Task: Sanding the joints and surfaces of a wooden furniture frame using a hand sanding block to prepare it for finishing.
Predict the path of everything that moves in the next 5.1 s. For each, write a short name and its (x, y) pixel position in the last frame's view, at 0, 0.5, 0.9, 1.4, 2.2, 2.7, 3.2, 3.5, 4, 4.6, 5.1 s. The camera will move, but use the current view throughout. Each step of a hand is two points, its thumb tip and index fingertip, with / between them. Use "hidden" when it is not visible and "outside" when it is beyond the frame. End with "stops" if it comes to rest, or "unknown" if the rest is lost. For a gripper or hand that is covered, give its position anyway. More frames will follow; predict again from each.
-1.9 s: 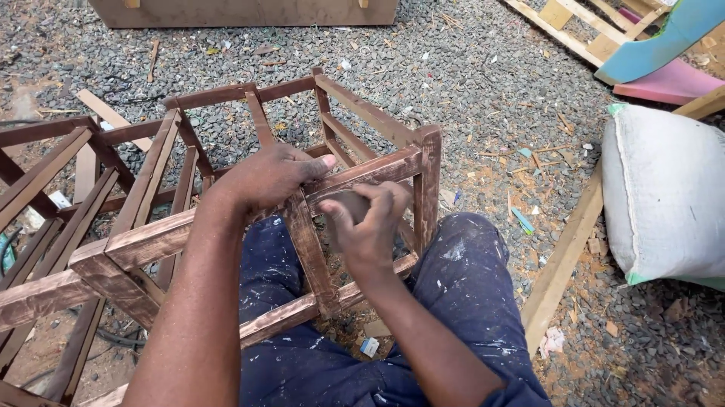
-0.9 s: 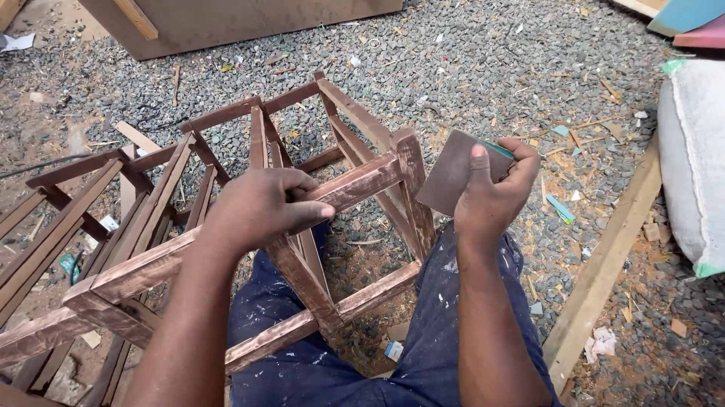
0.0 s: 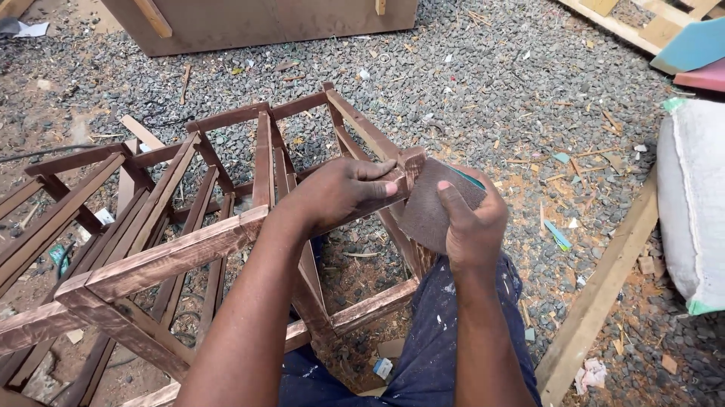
brown wooden rack frame: (210, 249) (209, 252) (212, 245) (213, 245) (210, 248) (210, 247) (214, 246) (213, 243) (207, 251) (185, 265) (185, 265)
folded sandpaper pad: (438, 203) (381, 211) (386, 216) (386, 215) (387, 205) (392, 215) (391, 199) (407, 243) (386, 252) (384, 255) (375, 258)
left hand: (395, 192)/(397, 179) (388, 192)/(396, 178) (381, 189)/(394, 181) (373, 182)/(392, 178) (383, 192)/(398, 183) (382, 191)/(394, 185) (382, 190)/(396, 183) (381, 191)/(388, 176) (347, 226)/(358, 191) (337, 296)/(326, 259) (296, 278)/(306, 233)
right hand: (442, 186)/(452, 170) (361, 231)/(400, 179) (390, 242)/(400, 186) (392, 240)/(404, 184) (383, 235)/(398, 177) (390, 251)/(402, 189) (390, 227)/(404, 169) (395, 257)/(403, 223) (369, 275)/(376, 243) (376, 276)/(377, 252) (368, 282)/(368, 259)

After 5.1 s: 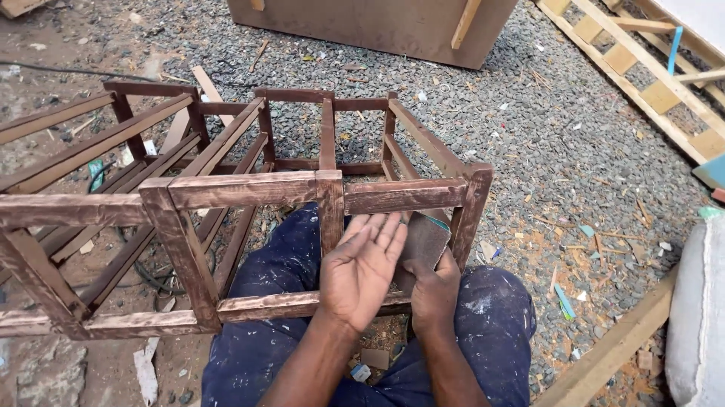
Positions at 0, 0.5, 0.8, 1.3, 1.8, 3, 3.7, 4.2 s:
folded sandpaper pad: (424, 246) (437, 246) (461, 244) (444, 245) (437, 245) (442, 245) (436, 249) (416, 186)
left hand: (366, 235)/(376, 204) (391, 226)/(397, 221) (421, 216)/(433, 212) (394, 220)/(389, 218) (371, 218)/(367, 214) (415, 217)/(418, 184) (350, 159)/(328, 194) (333, 157)/(331, 182)
right hand: (412, 265)/(416, 246) (417, 251)/(422, 234) (444, 262)/(450, 246) (432, 260)/(444, 243) (426, 258)/(435, 241) (427, 263)/(434, 242) (443, 251)/(437, 246) (432, 210)/(414, 178)

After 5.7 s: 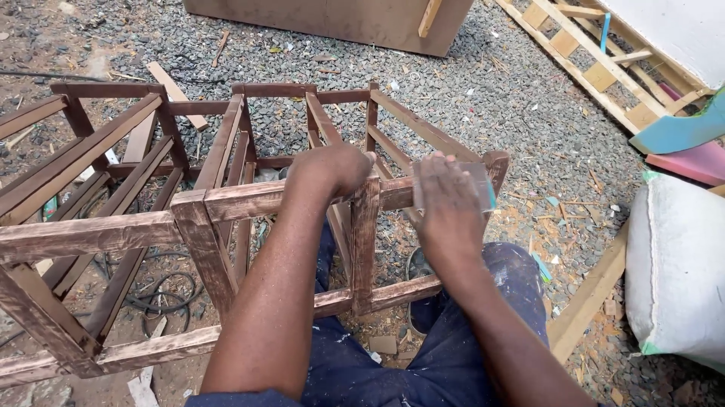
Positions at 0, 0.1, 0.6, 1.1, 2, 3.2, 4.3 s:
folded sandpaper pad: (455, 188) (428, 197) (405, 190) (414, 172) (423, 182) (432, 197) (406, 218)
left hand: (364, 155)/(353, 166) (357, 167)/(330, 167) (350, 172)/(338, 182) (339, 192)/(339, 190) (351, 174)/(341, 182) (373, 158)/(346, 180) (369, 162)/(340, 185)
right hand: (414, 206)/(425, 160) (414, 221)/(390, 173) (407, 191)/(382, 185) (429, 188)/(411, 187) (401, 187)/(389, 195) (409, 204)/(397, 208) (428, 210)/(395, 227)

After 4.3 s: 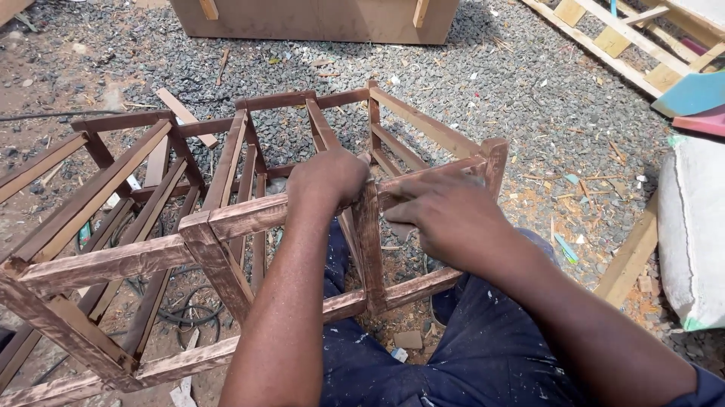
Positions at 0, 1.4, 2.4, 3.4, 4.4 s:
folded sandpaper pad: (406, 215) (397, 196) (399, 197) (434, 185) (420, 191)
right hand: (426, 205)/(396, 224) (379, 171)/(381, 173) (380, 175)/(386, 171) (423, 196)/(435, 166) (414, 206)/(413, 176)

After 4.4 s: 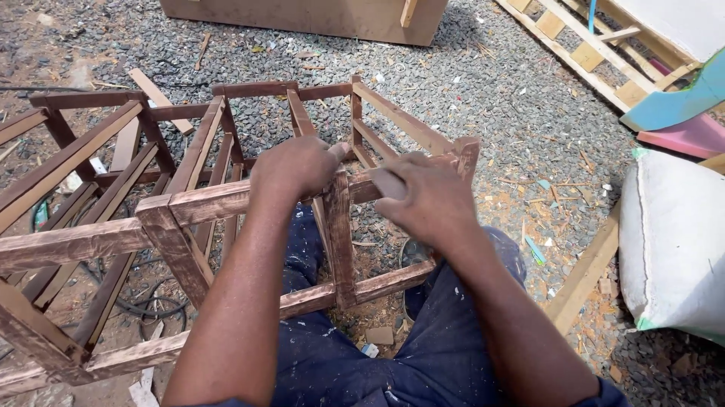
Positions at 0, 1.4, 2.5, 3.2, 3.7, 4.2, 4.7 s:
brown wooden rack frame: (215, 217) (237, 213) (234, 214) (236, 213) (235, 210) stops
folded sandpaper pad: (391, 184) (474, 214) (433, 171) (420, 169) (421, 169) (419, 171) (424, 166)
left hand: (337, 145)/(319, 170) (414, 189)/(418, 165) (390, 177)/(377, 176) (399, 191)/(372, 141) (389, 187)/(382, 170) (404, 195)/(369, 141) (407, 193)/(369, 140)
right hand: (383, 198)/(385, 169) (452, 224)/(477, 189) (443, 205)/(421, 157) (426, 175)/(412, 180) (438, 182)/(423, 191) (433, 183)/(418, 187) (435, 178)/(429, 186)

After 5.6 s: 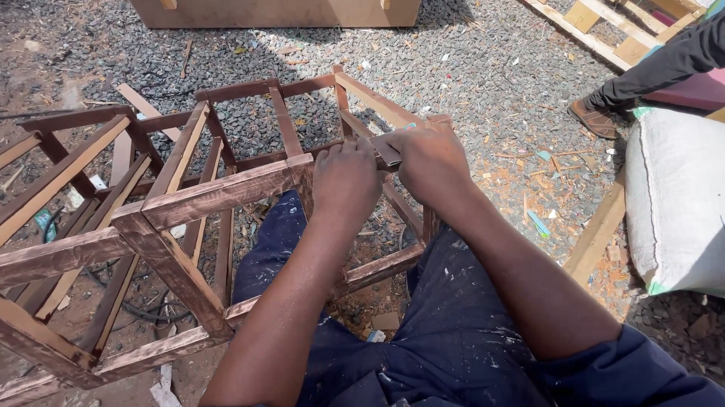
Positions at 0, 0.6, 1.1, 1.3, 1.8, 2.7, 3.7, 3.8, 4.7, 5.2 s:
brown wooden rack frame: (215, 209) (212, 211) (211, 209) (210, 208) (207, 212) (207, 212) (187, 212) (189, 212) (198, 196) (190, 200)
folded sandpaper pad: (392, 147) (389, 147) (390, 145) (376, 157) (372, 157) (379, 157) (389, 230) (379, 227) (342, 183) (337, 169)
left hand: (376, 173)/(360, 141) (345, 194)/(329, 175) (351, 190)/(332, 179) (353, 191)/(333, 178) (349, 189)/(333, 179) (346, 185)/(331, 177) (340, 183)/(326, 174) (347, 167)/(326, 164) (327, 187)/(302, 134) (320, 188)/(304, 151)
right hand: (402, 151)/(394, 164) (407, 155)/(378, 153) (408, 153)/(388, 158) (378, 170)/(366, 155) (407, 170)/(368, 158) (389, 173)/(374, 160) (399, 232)/(394, 220) (388, 227)/(388, 212) (351, 198)/(341, 172) (353, 194)/(344, 169)

